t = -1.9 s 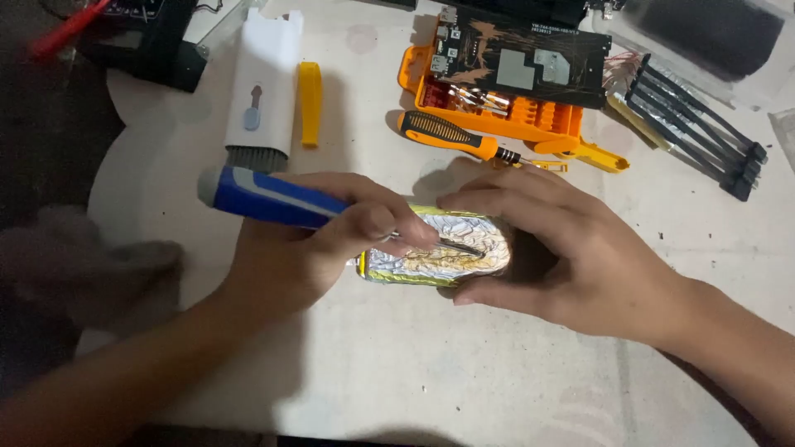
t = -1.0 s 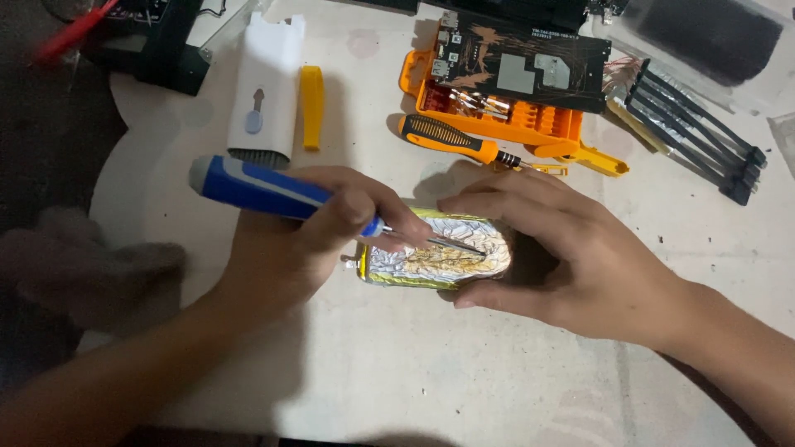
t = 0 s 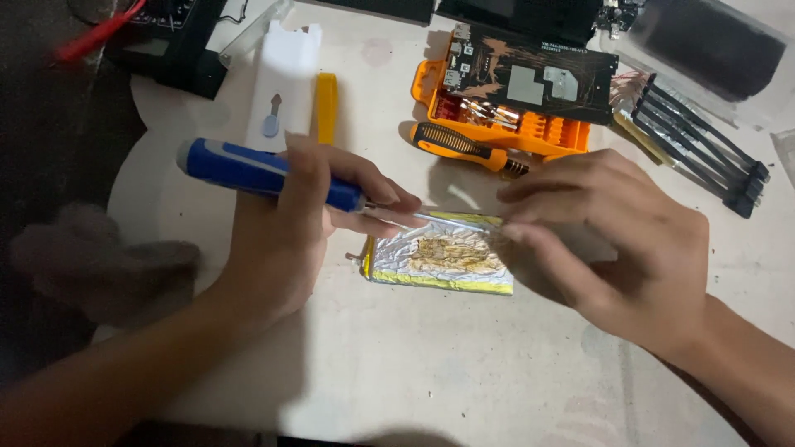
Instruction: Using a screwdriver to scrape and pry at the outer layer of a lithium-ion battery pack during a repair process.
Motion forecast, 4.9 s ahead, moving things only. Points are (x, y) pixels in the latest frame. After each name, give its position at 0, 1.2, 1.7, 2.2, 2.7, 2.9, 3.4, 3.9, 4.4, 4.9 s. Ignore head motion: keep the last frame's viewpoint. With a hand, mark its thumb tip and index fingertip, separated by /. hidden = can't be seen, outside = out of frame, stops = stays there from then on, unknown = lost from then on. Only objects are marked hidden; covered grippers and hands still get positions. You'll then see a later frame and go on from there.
blue and grey screwdriver: (304, 185) (314, 183) (312, 177) (310, 176) (264, 184) (263, 197) (249, 225) (239, 229) (253, 212) (271, 224)
silver foil battery pack with yellow edges: (440, 252) (440, 252) (440, 252) (440, 252) (455, 251) (465, 246) (456, 243) (447, 237) (452, 236) (454, 238)
left hand: (316, 154)/(381, 197) (291, 118)/(394, 175) (290, 106)/(389, 171) (293, 109)/(385, 168) (270, 115)/(342, 190) (289, 135)/(355, 209) (305, 174)/(345, 245) (282, 176)/(340, 246) (315, 151)/(343, 233) (360, 173)/(359, 248)
right hand: (510, 232)/(508, 226) (592, 161)/(586, 158) (533, 181)/(532, 163) (510, 225)/(505, 170) (475, 296)/(472, 222) (486, 255)/(462, 224) (496, 230)/(456, 197) (464, 304)/(463, 194) stops

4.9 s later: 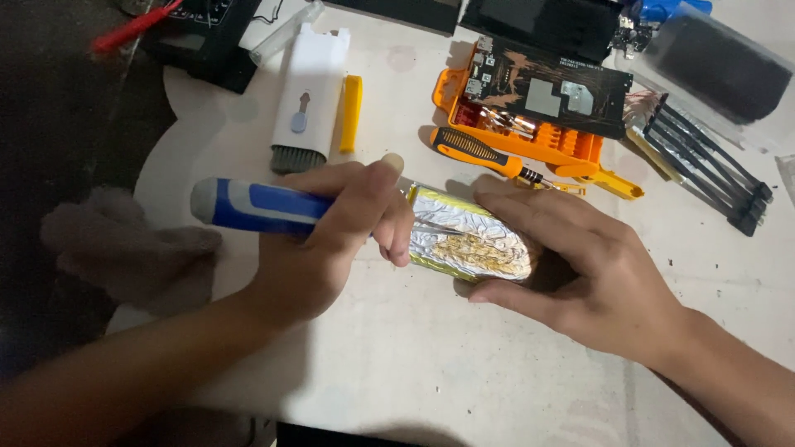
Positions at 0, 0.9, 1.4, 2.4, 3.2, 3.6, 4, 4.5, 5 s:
blue and grey screwdriver: (304, 212) (318, 199) (282, 192) (310, 198) (320, 190) (321, 193) (321, 190) (316, 188) (314, 183)
left hand: (392, 169)/(382, 241) (399, 160)/(371, 235) (325, 139)/(363, 225) (393, 159)/(387, 233) (404, 157)/(392, 228) (409, 162)/(393, 232) (409, 161)/(396, 231) (363, 140)/(391, 223) (374, 139)/(395, 216)

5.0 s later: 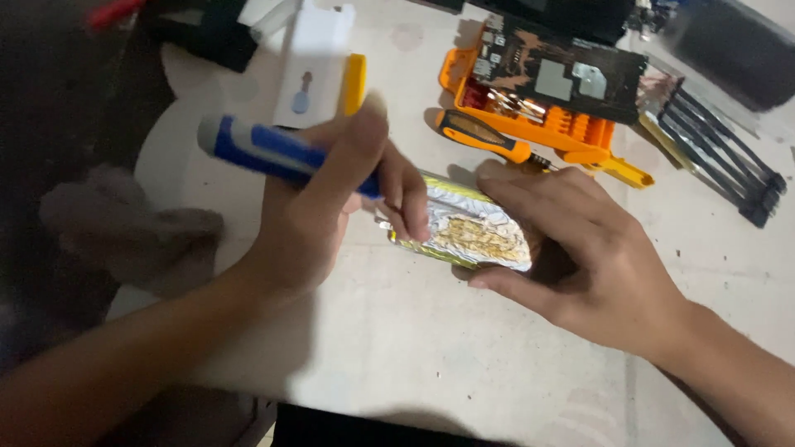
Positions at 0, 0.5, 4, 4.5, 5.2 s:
blue and grey screwdriver: (313, 165) (231, 391) (518, 259) (521, 258) (477, 291)
silver foil battery pack with yellow edges: (465, 227) (479, 236) (401, 267) stops
left hand: (376, 118)/(397, 200) (299, 287)/(336, 334) unknown
right hand: (476, 289)/(481, 182) (490, 299)/(483, 191) (447, 269)/(474, 227) (438, 283)/(472, 226) (435, 285)/(428, 246)

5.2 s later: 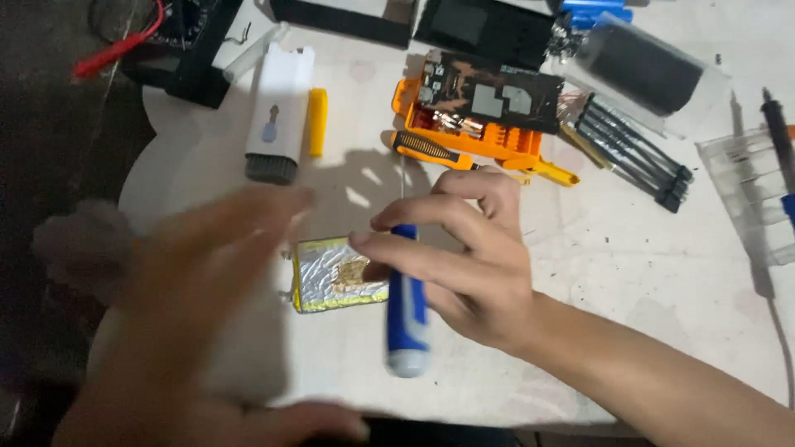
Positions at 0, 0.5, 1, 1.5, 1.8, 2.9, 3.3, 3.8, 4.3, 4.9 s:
blue and grey screwdriver: (405, 279) (194, 30) (264, 63) (235, 85) (253, 87) (271, 107) (274, 106) (282, 107) (293, 109) (289, 112)
silver foil battery pack with yellow edges: (352, 272) (352, 272) (408, 204) stops
left hand: (330, 427)/(317, 276) outside/(226, 14) outside/(257, 34) outside/(242, 71) outside/(272, 90) (295, 29)/(284, 104) (296, 25)/(283, 108) (301, 27)/(294, 111) (320, 30)/(320, 115) (315, 31)/(316, 131)
right hand: (371, 277)/(361, 244) (397, 303)/(394, 197) (435, 252)/(428, 172) (437, 266)/(432, 171) (436, 257)/(432, 173) (433, 255)/(429, 171) stops

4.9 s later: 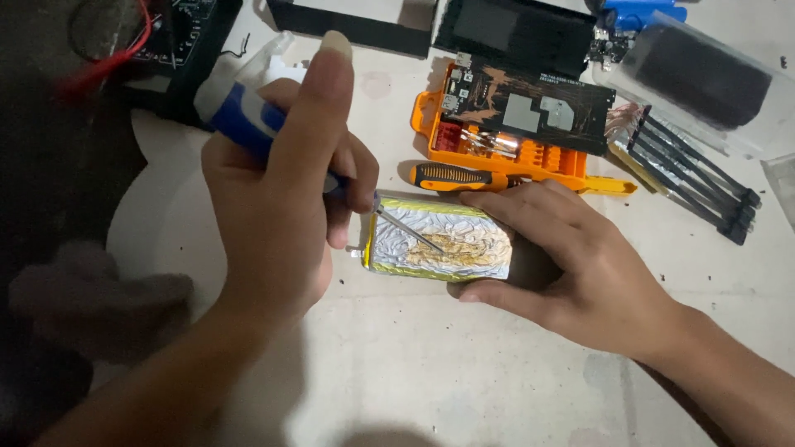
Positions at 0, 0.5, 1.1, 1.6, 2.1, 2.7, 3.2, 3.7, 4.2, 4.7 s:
blue and grey screwdriver: (301, 160) (303, 178) (312, 167) (316, 168) (302, 162) (318, 166) (308, 167) (323, 162) (315, 161) (323, 160)
left hand: (334, 62)/(334, 178) (356, 89)/(350, 180) (338, 83)/(345, 177) (346, 80)/(346, 178) (296, 67)/(330, 179) (325, 83)/(351, 178) (287, 69)/(331, 183) (303, 70)/(343, 163) (289, 67)/(336, 167) (298, 66)/(343, 165)

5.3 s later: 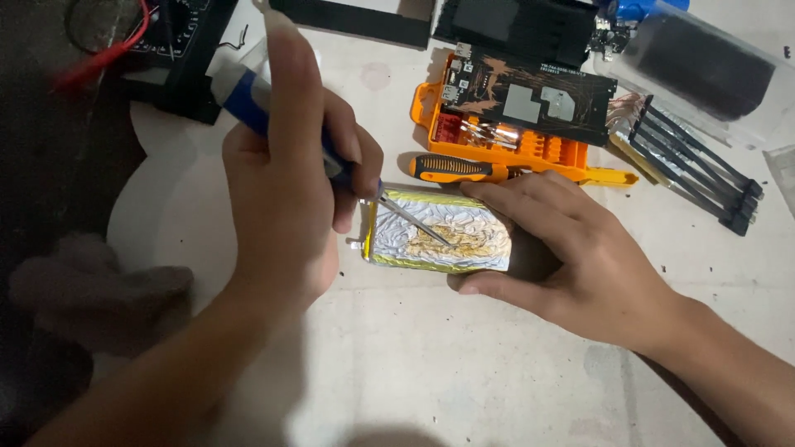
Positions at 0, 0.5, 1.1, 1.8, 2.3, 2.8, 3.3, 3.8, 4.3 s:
blue and grey screwdriver: (317, 151) (321, 149) (332, 158) (327, 167) (319, 160) (327, 165) stops
left hand: (294, 60)/(345, 163) (306, 49)/(342, 154) (309, 55)/(356, 164) (301, 75)/(366, 178) (298, 71)/(362, 176) (309, 81)/(370, 178) (303, 82)/(368, 181) (305, 76)/(373, 176) (317, 81)/(373, 184)

